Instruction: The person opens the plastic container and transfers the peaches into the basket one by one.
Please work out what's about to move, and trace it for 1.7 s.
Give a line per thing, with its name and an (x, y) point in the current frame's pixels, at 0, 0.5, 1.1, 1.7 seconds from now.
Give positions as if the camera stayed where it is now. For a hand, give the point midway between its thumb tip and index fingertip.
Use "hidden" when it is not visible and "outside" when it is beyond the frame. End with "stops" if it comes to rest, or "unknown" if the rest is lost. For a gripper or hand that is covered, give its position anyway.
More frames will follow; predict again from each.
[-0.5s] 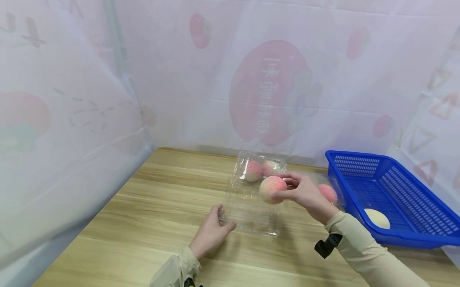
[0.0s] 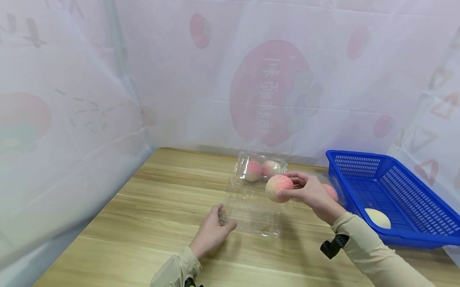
pink and cream peach: (279, 189) (279, 190) (285, 186) (302, 180)
right hand: (274, 184) (274, 185) (279, 182) (296, 174)

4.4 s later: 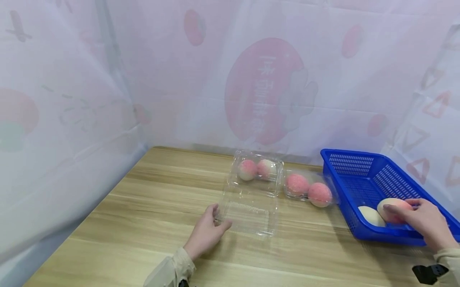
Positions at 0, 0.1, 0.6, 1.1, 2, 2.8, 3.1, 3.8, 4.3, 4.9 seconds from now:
pink and cream peach: hidden (393, 212) (392, 214) (397, 222) stops

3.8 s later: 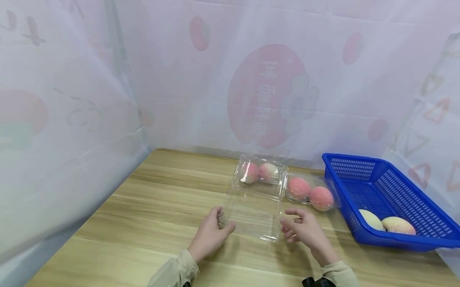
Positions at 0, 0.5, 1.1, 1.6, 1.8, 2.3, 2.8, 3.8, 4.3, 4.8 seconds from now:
open clear plastic clamshell container: (254, 207) (255, 208) (255, 207) (254, 207) (254, 208) (254, 207) (253, 205) (247, 195) (235, 182) (207, 165)
right hand: (277, 215) (277, 219) (277, 220) (277, 220) (277, 219) (277, 220) (275, 219) (267, 212) (253, 198) (224, 182)

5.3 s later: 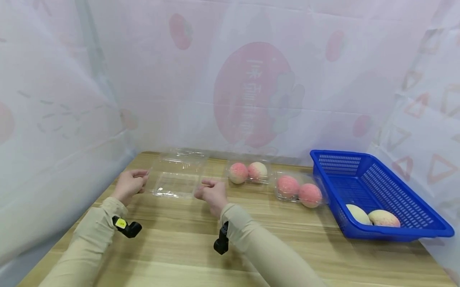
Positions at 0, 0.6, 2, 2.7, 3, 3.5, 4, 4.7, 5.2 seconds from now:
open clear plastic clamshell container: (179, 174) (171, 183) (173, 178) stops
left hand: (143, 174) (136, 183) (205, 162) (217, 172) (218, 174) (218, 175) (217, 174) (215, 174) (213, 175)
right hand: (192, 188) (186, 192) (267, 166) (268, 172) (265, 171) (266, 173) (264, 173) (260, 172) (261, 171)

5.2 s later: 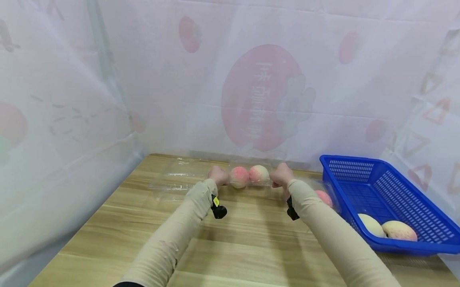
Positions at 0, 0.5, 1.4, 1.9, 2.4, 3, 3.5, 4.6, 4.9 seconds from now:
clear clamshell container with two peaches: (249, 175) (249, 172) (247, 186) (250, 210) (244, 218) (240, 219) stops
left hand: (219, 179) (219, 173) (214, 186) (215, 208) (209, 217) (206, 219) (206, 219) (205, 215) (205, 215)
right hand: (268, 176) (274, 175) (272, 194) (276, 220) (268, 227) (265, 228) stops

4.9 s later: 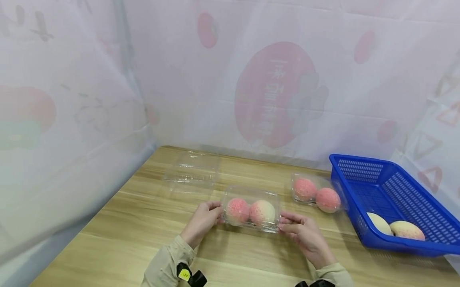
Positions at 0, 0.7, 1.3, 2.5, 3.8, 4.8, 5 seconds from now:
right hand: (274, 219) (261, 201) (247, 217) (245, 218) stops

